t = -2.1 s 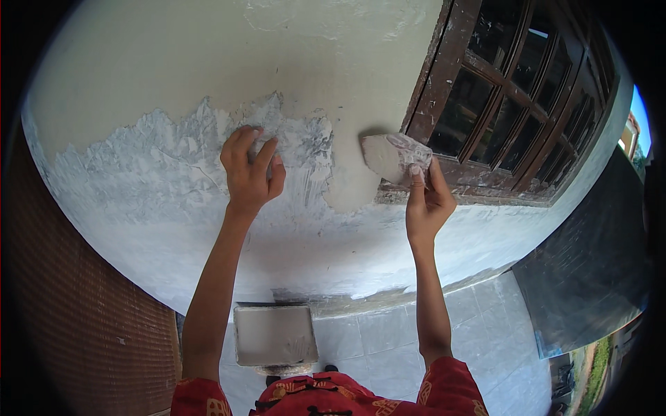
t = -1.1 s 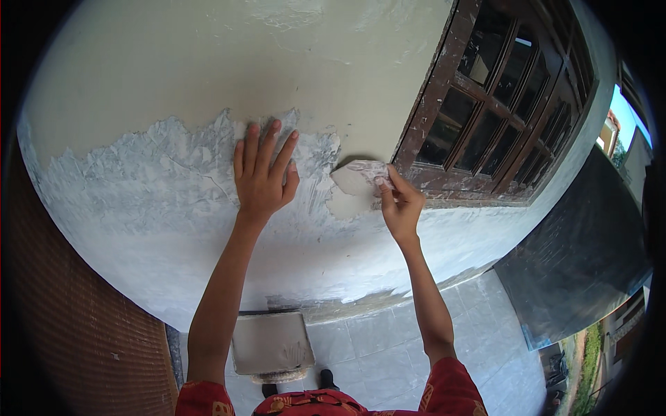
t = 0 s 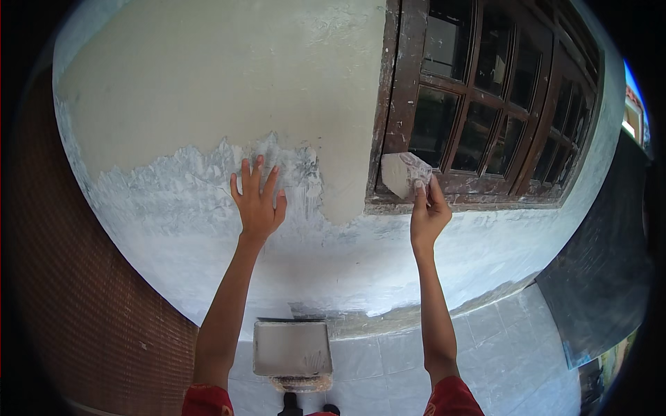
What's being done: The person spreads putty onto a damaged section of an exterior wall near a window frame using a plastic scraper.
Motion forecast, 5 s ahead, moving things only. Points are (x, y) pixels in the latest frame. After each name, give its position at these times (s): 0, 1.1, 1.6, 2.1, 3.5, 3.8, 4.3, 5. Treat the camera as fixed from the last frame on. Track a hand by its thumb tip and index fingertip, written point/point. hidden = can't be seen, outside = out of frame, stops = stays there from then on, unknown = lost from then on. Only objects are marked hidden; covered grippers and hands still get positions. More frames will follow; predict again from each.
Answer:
putty-covered plastic scraper: (405, 174) (340, 383) (329, 363) (314, 346) (317, 366) (317, 370) (326, 365) (334, 230)
left hand: (277, 191)/(276, 167) (278, 409)/(270, 397) (283, 381)/(281, 382) (280, 375)/(285, 375) (282, 375)/(287, 375) (283, 381)/(285, 385) (253, 350)/(236, 330) (239, 206)/(230, 178)
right hand: (412, 190)/(421, 176) (347, 384)/(351, 375) (336, 363)/(337, 357) (321, 345)/(316, 340) (323, 361)/(316, 357) (323, 364)/(321, 359) (335, 370)/(336, 362) (349, 240)/(354, 218)

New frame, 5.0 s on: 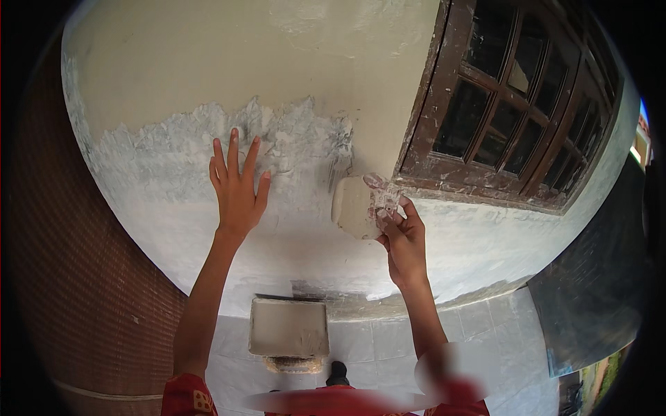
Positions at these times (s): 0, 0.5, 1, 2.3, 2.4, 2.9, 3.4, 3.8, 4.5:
putty-covered plastic scraper: (365, 206) (339, 146) (333, 139) (360, 129) (361, 123) (356, 113) (393, 118) (391, 141) (346, 135)
left hand: (264, 172)/(257, 141) (256, 108)/(249, 80) (249, 112)/(239, 83) (247, 106)/(240, 78) (246, 107)/(240, 79) (243, 107)/(236, 80) stops
right hand: (381, 217)/(386, 196) (342, 172)/(332, 153) (326, 166)/(320, 151) (377, 143)/(394, 117) (381, 135)/(399, 108) (378, 125)/(395, 101) (403, 133)/(426, 112) (401, 155)/(420, 136) (373, 148)/(389, 126)

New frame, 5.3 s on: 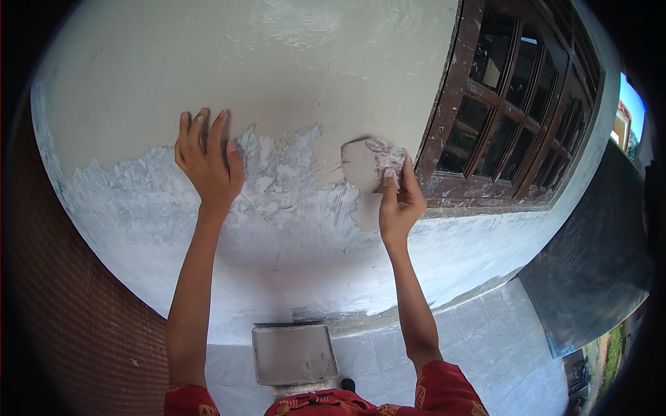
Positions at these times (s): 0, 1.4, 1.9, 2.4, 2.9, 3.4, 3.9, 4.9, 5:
putty-covered plastic scraper: (373, 163) (342, 176) (345, 172) (391, 152) (422, 146) (378, 170) (405, 167) (354, 136) (344, 137)
left hand: (229, 141)/(222, 113) (226, 145)/(216, 119) (225, 145)/(217, 120) (230, 144)/(223, 122) (228, 146)/(220, 124) (225, 145)/(218, 125) stops
right hand: (387, 177)/(401, 155) (368, 186)/(380, 161) (374, 181)/(389, 158) (404, 166)/(418, 147) (433, 162)/(449, 147) (395, 182)/(409, 164) (414, 182)/(431, 166) (377, 151)/(396, 130) (365, 151)/(385, 129)

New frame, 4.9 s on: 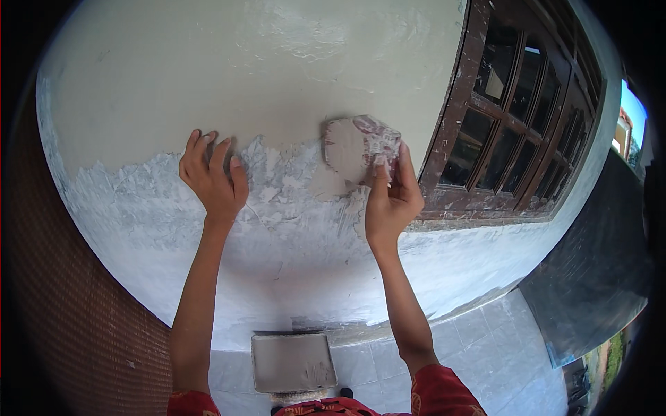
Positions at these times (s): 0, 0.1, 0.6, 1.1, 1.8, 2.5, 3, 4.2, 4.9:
putty-covered plastic scraper: (359, 149) (349, 149) (425, 156) (404, 163) (387, 194) (341, 164) (394, 152) (419, 168) (409, 186)
right hand: (381, 164)/(401, 143) (370, 164)/(390, 141) (436, 170)/(451, 158) (421, 177)/(438, 160) (396, 208)/(410, 195) (369, 177)/(387, 154) (401, 167)/(417, 151) (427, 184)/(442, 169) (411, 204)/(427, 191)

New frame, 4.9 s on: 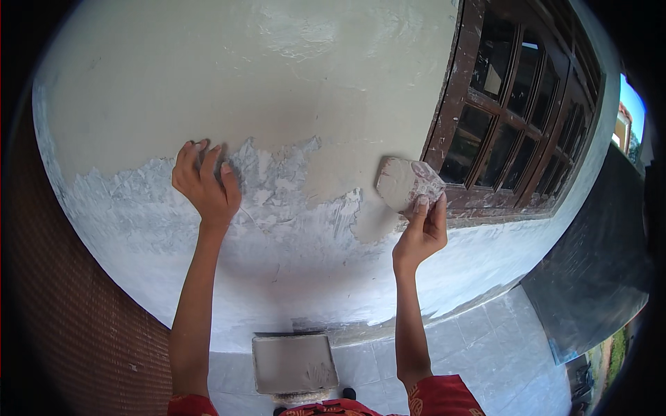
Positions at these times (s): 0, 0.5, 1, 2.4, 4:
putty-covered plastic scraper: (409, 185) (403, 183) (378, 175) (405, 144) (393, 181)
right hand: (411, 203)/(427, 190) (413, 199)/(428, 185) (405, 187)/(423, 170) (420, 161)/(438, 146) (408, 192)/(421, 175)

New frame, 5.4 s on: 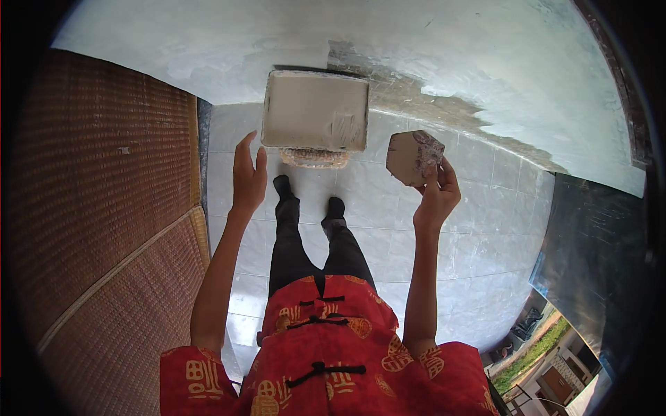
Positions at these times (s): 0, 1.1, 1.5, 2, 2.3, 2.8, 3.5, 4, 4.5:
putty-covered plastic scraper: (414, 158) (366, 124) (363, 118) (343, 130) (344, 142) (342, 144) (344, 157) (444, 54) hidden
left hand: (262, 150)/(255, 133) (292, 151)/(296, 155) (293, 150)/(299, 154) (295, 148)/(303, 154) (295, 148)/(302, 152) (295, 148)/(302, 152) (298, 161)/(297, 160) (276, 27)/outside unknown
right hand: (431, 163)/(436, 156) (375, 126)/(377, 114) (370, 121)/(371, 109) (354, 134)/(345, 127) (354, 144)/(343, 139) (352, 142)/(344, 135) (357, 154)/(353, 140) (502, 91)/(485, 50) unknown

